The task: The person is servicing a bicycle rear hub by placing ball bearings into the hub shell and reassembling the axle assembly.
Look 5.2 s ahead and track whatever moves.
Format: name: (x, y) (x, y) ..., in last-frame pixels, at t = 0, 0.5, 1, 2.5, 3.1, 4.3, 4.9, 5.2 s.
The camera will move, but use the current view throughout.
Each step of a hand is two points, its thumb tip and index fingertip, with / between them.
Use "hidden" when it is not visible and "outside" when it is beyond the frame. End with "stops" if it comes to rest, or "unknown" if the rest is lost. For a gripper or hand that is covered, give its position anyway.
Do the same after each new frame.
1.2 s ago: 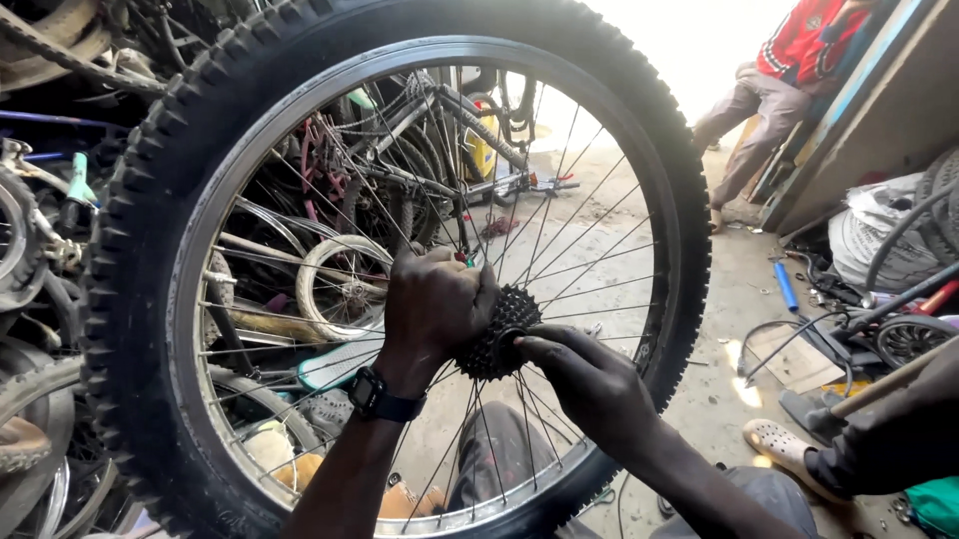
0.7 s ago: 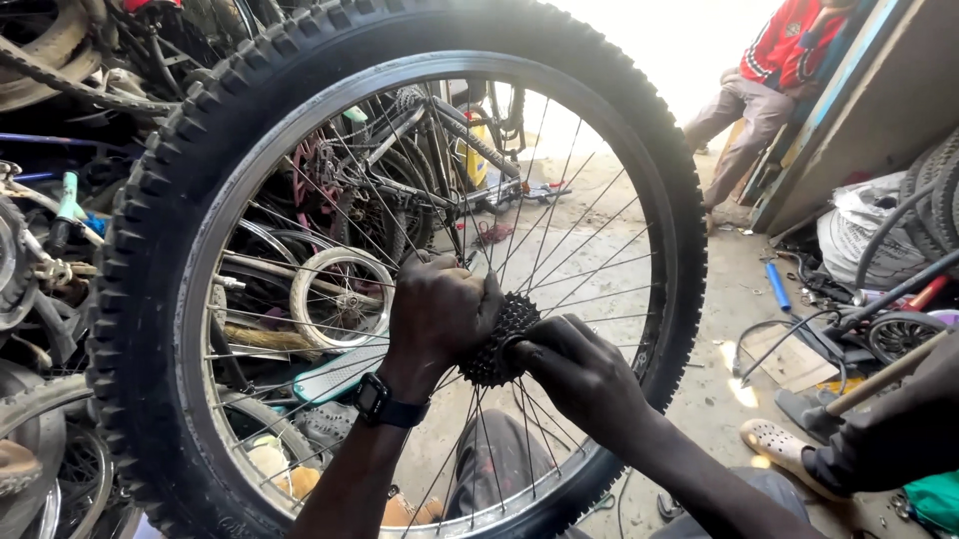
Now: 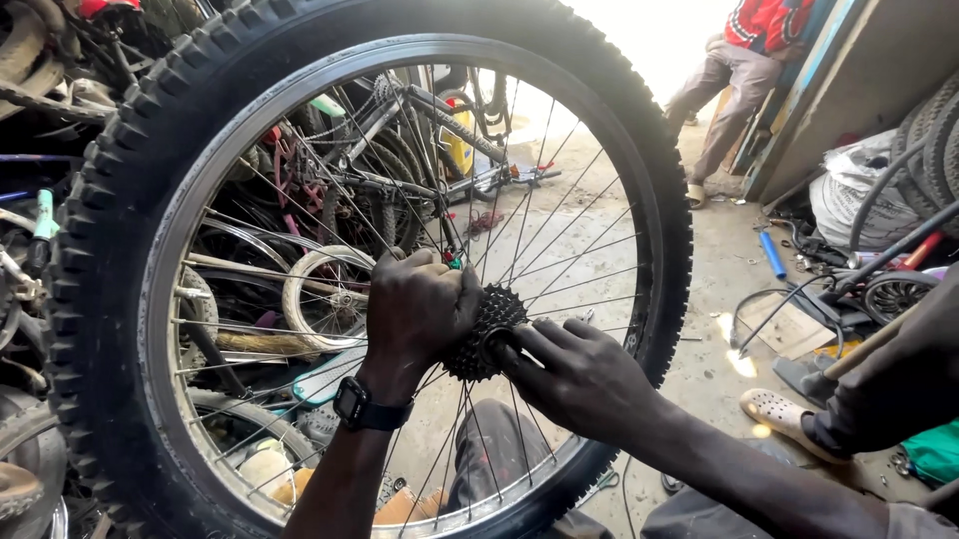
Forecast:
bicycle rear wheel with knobby tire and black sprockets: (474, 319) (481, 327) (484, 324) (503, 323) (500, 324) (502, 333) (489, 334) (497, 340)
left hand: (469, 266)/(451, 307) (475, 278)/(463, 303) (478, 267)/(456, 314) (473, 266)/(460, 306) (476, 271)/(462, 310) (466, 277)/(455, 323) (455, 280)/(443, 323) (465, 284)/(454, 328)
right hand: (517, 375)/(500, 346) (529, 365)/(530, 364) (521, 385)/(509, 348) (524, 380)/(517, 347) (555, 388)/(539, 347) (528, 422)/(519, 355) (552, 422)/(529, 395) (583, 399)/(581, 396)

